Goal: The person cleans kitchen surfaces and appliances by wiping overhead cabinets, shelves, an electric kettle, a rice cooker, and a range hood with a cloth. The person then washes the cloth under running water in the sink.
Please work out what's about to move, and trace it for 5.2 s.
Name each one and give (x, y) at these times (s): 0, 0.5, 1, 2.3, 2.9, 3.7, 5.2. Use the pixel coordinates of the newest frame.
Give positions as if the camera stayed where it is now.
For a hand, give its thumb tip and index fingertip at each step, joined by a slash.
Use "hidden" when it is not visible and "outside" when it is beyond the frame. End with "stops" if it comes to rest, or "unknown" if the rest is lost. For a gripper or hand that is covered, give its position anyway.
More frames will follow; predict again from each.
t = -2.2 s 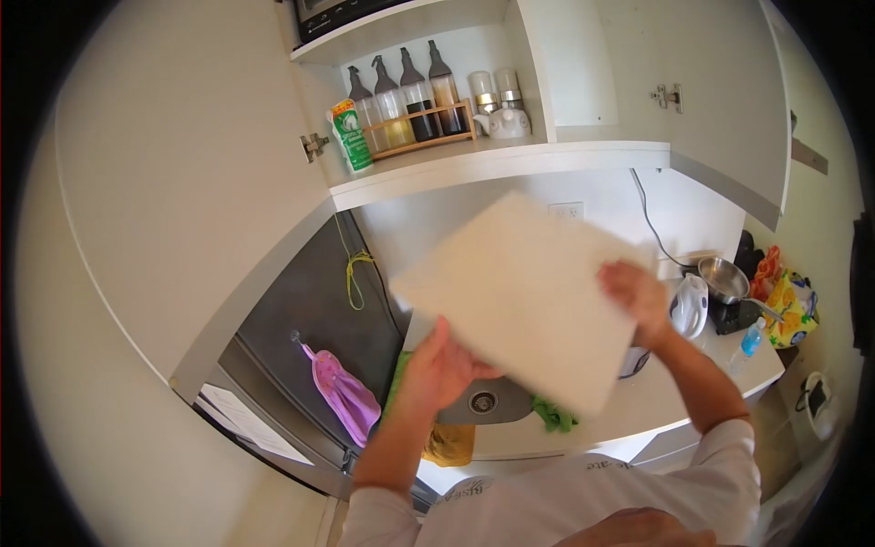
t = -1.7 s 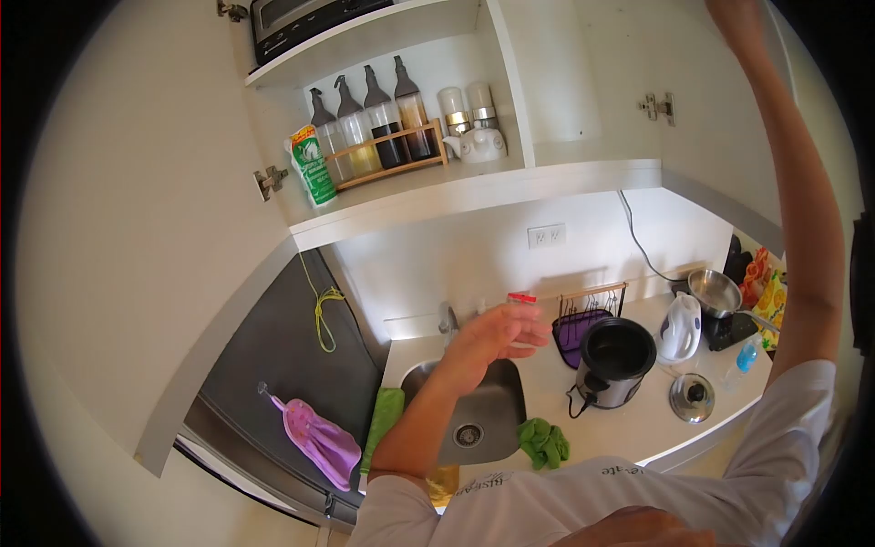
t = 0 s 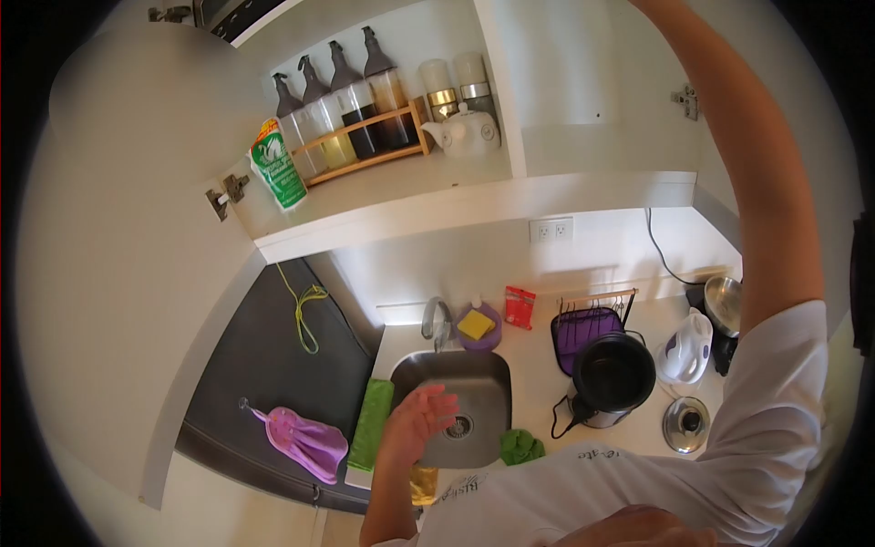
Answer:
green cleaning cloth: (520, 447) (520, 447) (517, 449) hidden (815, 195) (813, 180) hidden
white cabinet door: (722, 157) (722, 157) (722, 157) (663, 103) (646, 100) (662, 4) (662, 4)
left hand: (419, 394)/(439, 388) (421, 426)/(443, 420) (472, 465)/(489, 465) (736, 336)/(728, 287) (684, 320)/(659, 267) unknown
right hand: outside (711, 150)/(699, 122) (525, 469)/(531, 457) unknown

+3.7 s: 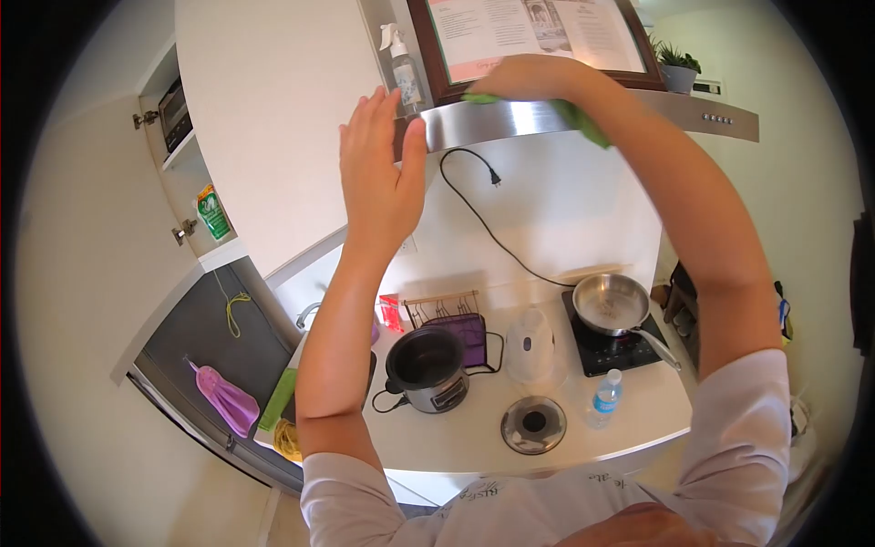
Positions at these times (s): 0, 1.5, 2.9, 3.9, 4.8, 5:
green cleaning cloth: (574, 116) (753, 130) (745, 119) (730, 115) (435, 140) (525, 117)
purple carabiner clip: hidden hidden (675, 88) (629, 46) (451, 355) (437, 352)
left hand: (420, 129)/(399, 98) (619, 59)/(603, 46) (700, 92)/(691, 92) (649, 31)/(628, 28) (425, 348)/(424, 334) (413, 346)/(412, 333)
right hand: (473, 92)/(480, 88) (735, 95)/(728, 98) (718, 77)/(712, 85) (723, 116)/(717, 93) (379, 164)/(357, 135) (478, 145)/(461, 106)

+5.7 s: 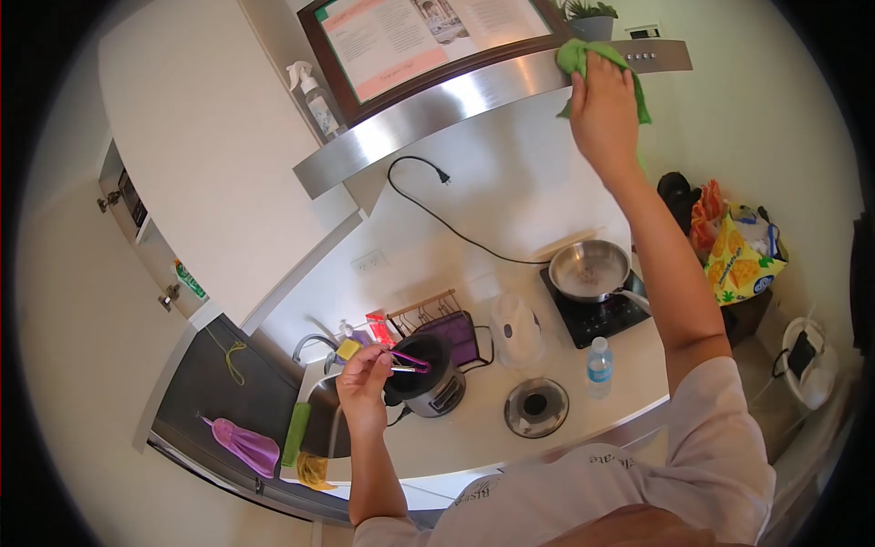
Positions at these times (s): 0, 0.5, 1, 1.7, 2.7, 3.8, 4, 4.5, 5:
green cleaning cloth: (591, 66) (611, 50) (688, 87) (663, 75) (598, 54) (558, 39) (556, 36) (581, 47) (624, 55)
purple carabiner clip: (407, 362) (438, 335) (588, 84) (612, 36) (606, 41) (606, 41) (606, 41) (606, 41) hidden
left hand: (386, 356)/(384, 346) (433, 327)/(430, 317) (616, 71)/(601, 67) (639, 36)/(629, 33) (635, 36)/(626, 36) (636, 21)/(625, 24) (640, 20)/(629, 22) (623, 28)/(587, 25) (609, 24)/(572, 13)
right hand: (574, 74)/(590, 52) (608, 54)/(613, 33) (686, 46)/(680, 38) (656, 33)/(642, 33) (565, 50)/(548, 52) (532, 26)/(526, 33) (531, 23)/(528, 28) (557, 45)/(546, 52) (592, 45)/(575, 51)

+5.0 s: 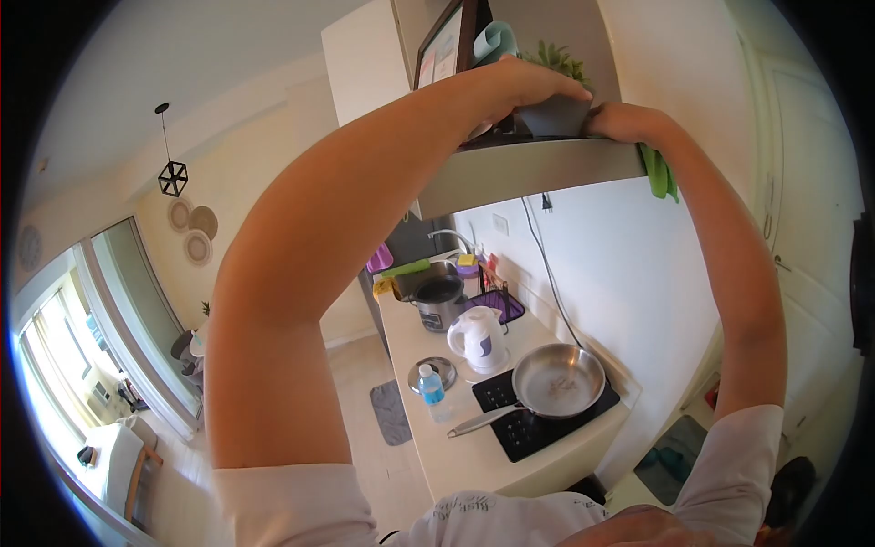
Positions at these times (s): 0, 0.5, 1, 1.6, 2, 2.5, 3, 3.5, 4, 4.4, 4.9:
green cleaning cloth: (656, 167) (558, 139) (558, 139) (558, 139) (558, 139) (558, 139) (558, 139) (558, 139) (558, 139) (558, 139) (668, 168)
purple carabiner clip: hidden hidden hidden hidden hidden (461, 138) (527, 123) (548, 87) (553, 129) (542, 132) (542, 132)
small plant in gray pot: (554, 101) (467, 51) (382, 59) (385, 87) (383, 82) (375, 90) (427, 92) (487, 102) (505, 102) (490, 106) (488, 101)
curled white paper: (479, 119) (479, 119) (479, 119) (471, 123) (497, 113) hidden hidden hidden hidden hidden hidden
left hand: (588, 97)/(535, 80) (476, 23)/(464, 36) (361, 23)/(374, 34) (362, 65)/(373, 73) (356, 58)/(367, 66) (350, 65)/(362, 72) (403, 72)/(410, 79) (487, 111)/(473, 92) (514, 120)/(445, 78) (465, 101)/(415, 88) (369, 132)/(342, 128)
right hand: (580, 133)/(582, 136) (512, 102)/(521, 90) (492, 49)/(507, 45) (467, 112)/(482, 109) (480, 107)/(483, 107) (467, 116)/(478, 118) (528, 102)/(521, 100) (553, 71)/(529, 51) (541, 89)/(527, 83) (585, 85)/(592, 89) (661, 126)/(670, 128)

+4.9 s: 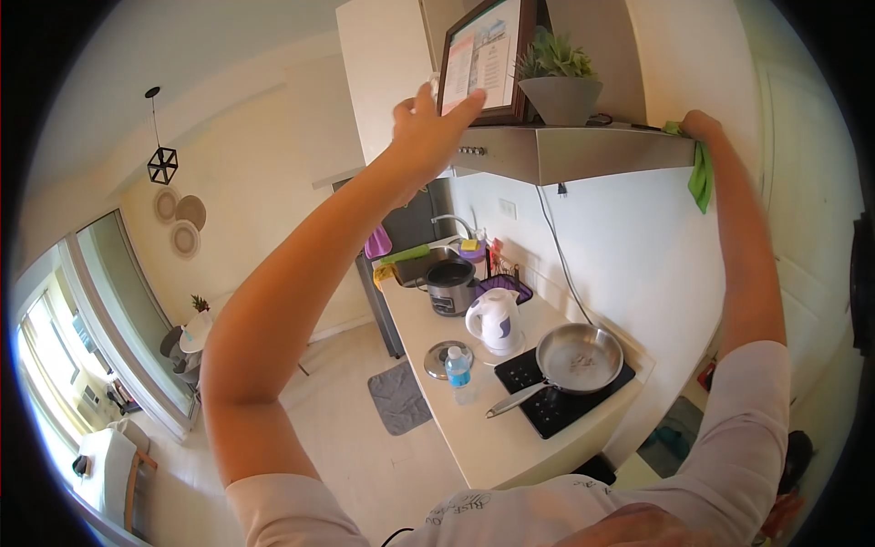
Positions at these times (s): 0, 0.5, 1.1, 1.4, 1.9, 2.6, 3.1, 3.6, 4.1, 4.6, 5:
green cleaning cloth: (697, 161) (695, 174) (668, 347) (674, 335) (709, 311) (685, 146) (699, 157) (632, 169) (274, 177) (235, 145) (248, 169)
left hand: (484, 93)/(420, 90) (369, 184)/(337, 171) (640, 277)/(645, 281) (608, 279)/(600, 278) (598, 265)/(608, 272) (516, 309)/(518, 295) (429, 352)/(434, 341) (390, 368)/(400, 361) (383, 356)/(393, 357) (337, 435)/(338, 441) (327, 436)/(327, 441)
right hand: (682, 124)/(688, 126) (701, 147)/(706, 150) (692, 263)/(674, 253) (715, 275)/(702, 278) (737, 259)/(718, 245) (619, 119)/(623, 130) (679, 118)/(677, 129) (658, 147)/(665, 127) (572, 114)/(580, 119) (458, 127)/(497, 132) (415, 142)/(447, 140)

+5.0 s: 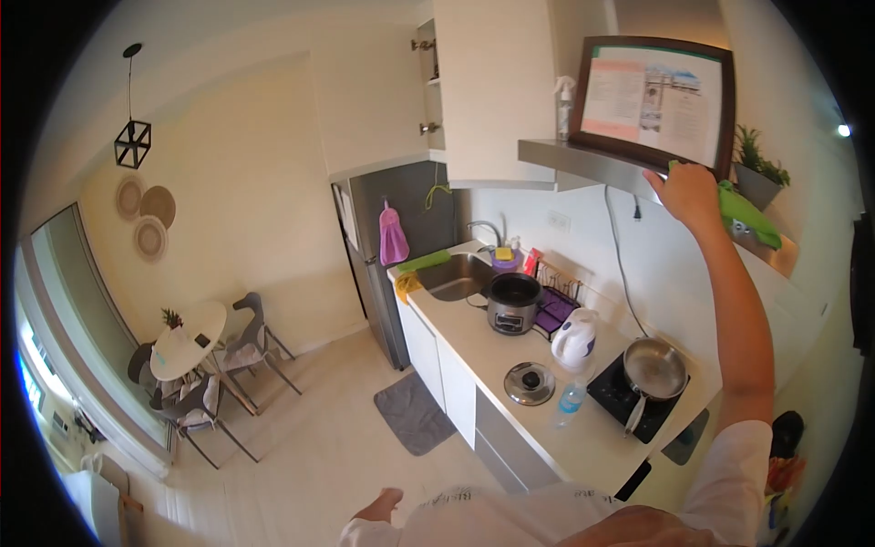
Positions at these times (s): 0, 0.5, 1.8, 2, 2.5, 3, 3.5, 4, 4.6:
green cleaning cloth: (738, 212) (612, 156) (632, 210) (563, 195) (406, 289) (421, 257) (444, 251) (465, 273) (466, 269)
left hand: (402, 491)/(399, 494) (421, 453)/(412, 455) (395, 383)/(396, 387) (407, 376)/(410, 381) (395, 294)/(411, 304) (414, 245)/(423, 250) (442, 239)/(449, 246) (472, 265)/(474, 268) (481, 254)/(483, 256)
right hand: (649, 175)/(678, 185) (535, 154)/(557, 152) (601, 171)/(622, 152) (535, 167)/(539, 145) (418, 265)/(416, 262) (459, 263)/(460, 265) (480, 245)/(481, 250) (469, 239)/(466, 243) (484, 255)/(477, 262)

